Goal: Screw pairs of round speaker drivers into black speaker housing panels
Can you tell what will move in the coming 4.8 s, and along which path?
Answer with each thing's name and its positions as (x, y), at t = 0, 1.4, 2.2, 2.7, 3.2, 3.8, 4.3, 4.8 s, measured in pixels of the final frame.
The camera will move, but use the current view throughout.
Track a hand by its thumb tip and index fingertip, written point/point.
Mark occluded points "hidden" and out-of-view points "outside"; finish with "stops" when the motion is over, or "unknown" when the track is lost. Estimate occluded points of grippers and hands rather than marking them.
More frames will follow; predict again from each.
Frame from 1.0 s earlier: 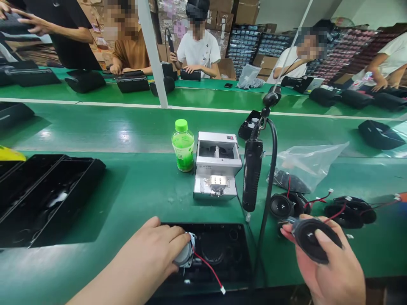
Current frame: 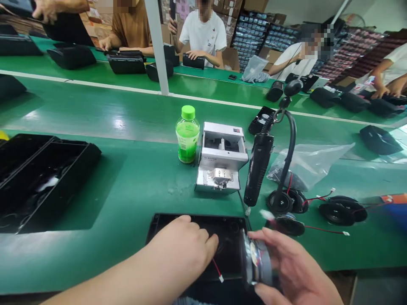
round speaker driver with red wire: (258, 262) (212, 237) (211, 238) (213, 237) (206, 233) (206, 236) (207, 236) (213, 237)
black speaker housing panel: (198, 247) (198, 250) (197, 251) (198, 252) (190, 238) (183, 240) (184, 239) (192, 242)
black electric screwdriver: (258, 169) (258, 169) (258, 169) (258, 169) (290, 165) (342, 176) (339, 176) (252, 137)
left hand: (202, 251)/(209, 244) (183, 235)/(193, 240) (177, 230)/(193, 238) (154, 243)/(186, 236) (194, 237)/(204, 229) (193, 233)/(207, 228) (190, 234)/(206, 228) (203, 236)/(206, 233)
right hand: (255, 271)/(253, 235) (213, 254)/(206, 236) (212, 253)/(207, 233) (282, 188)/(287, 169) (295, 174)/(275, 155) outside/(319, 153) outside/(324, 154) (306, 151)/(239, 135)

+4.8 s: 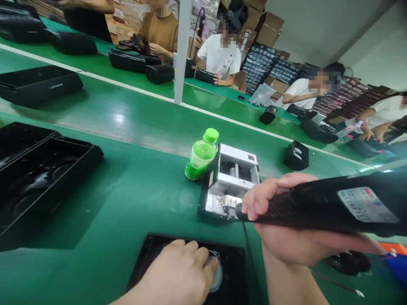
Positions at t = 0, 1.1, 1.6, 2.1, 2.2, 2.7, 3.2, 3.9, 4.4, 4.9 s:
black electric screwdriver: (328, 206) (372, 231) (349, 296) (310, 267) (307, 264) (309, 266) (316, 268) (314, 276) (313, 278) (346, 226)
left hand: (206, 273)/(209, 268) (201, 275)/(208, 268) (201, 281)/(210, 256) (201, 274)/(208, 267) (204, 273)/(208, 266) (200, 280)/(206, 267) (201, 284)/(205, 270) (200, 275)/(205, 268) (203, 280)/(205, 269) (206, 290)/(207, 264)

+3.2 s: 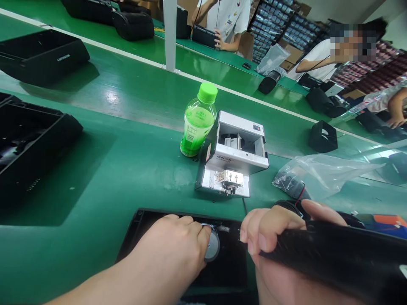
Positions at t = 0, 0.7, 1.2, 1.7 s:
black speaker housing panel: (186, 252) (186, 244) stops
black electric screwdriver: (340, 252) (347, 267) (340, 268) outside
right hand: (386, 276)/(322, 206) (338, 271)/(279, 212) unknown

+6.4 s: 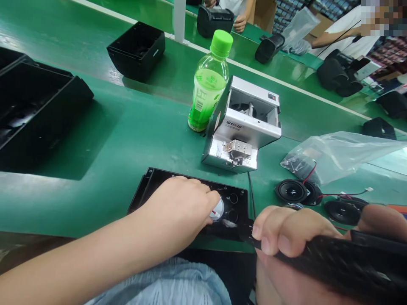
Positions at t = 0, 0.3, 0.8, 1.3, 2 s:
black electric screwdriver: (358, 297) (338, 299) (308, 301) (297, 299) (295, 299)
left hand: (206, 218)/(213, 204) (207, 217)/(211, 206) (207, 221)/(212, 207) (205, 218)/(208, 214) (204, 219)/(209, 212)

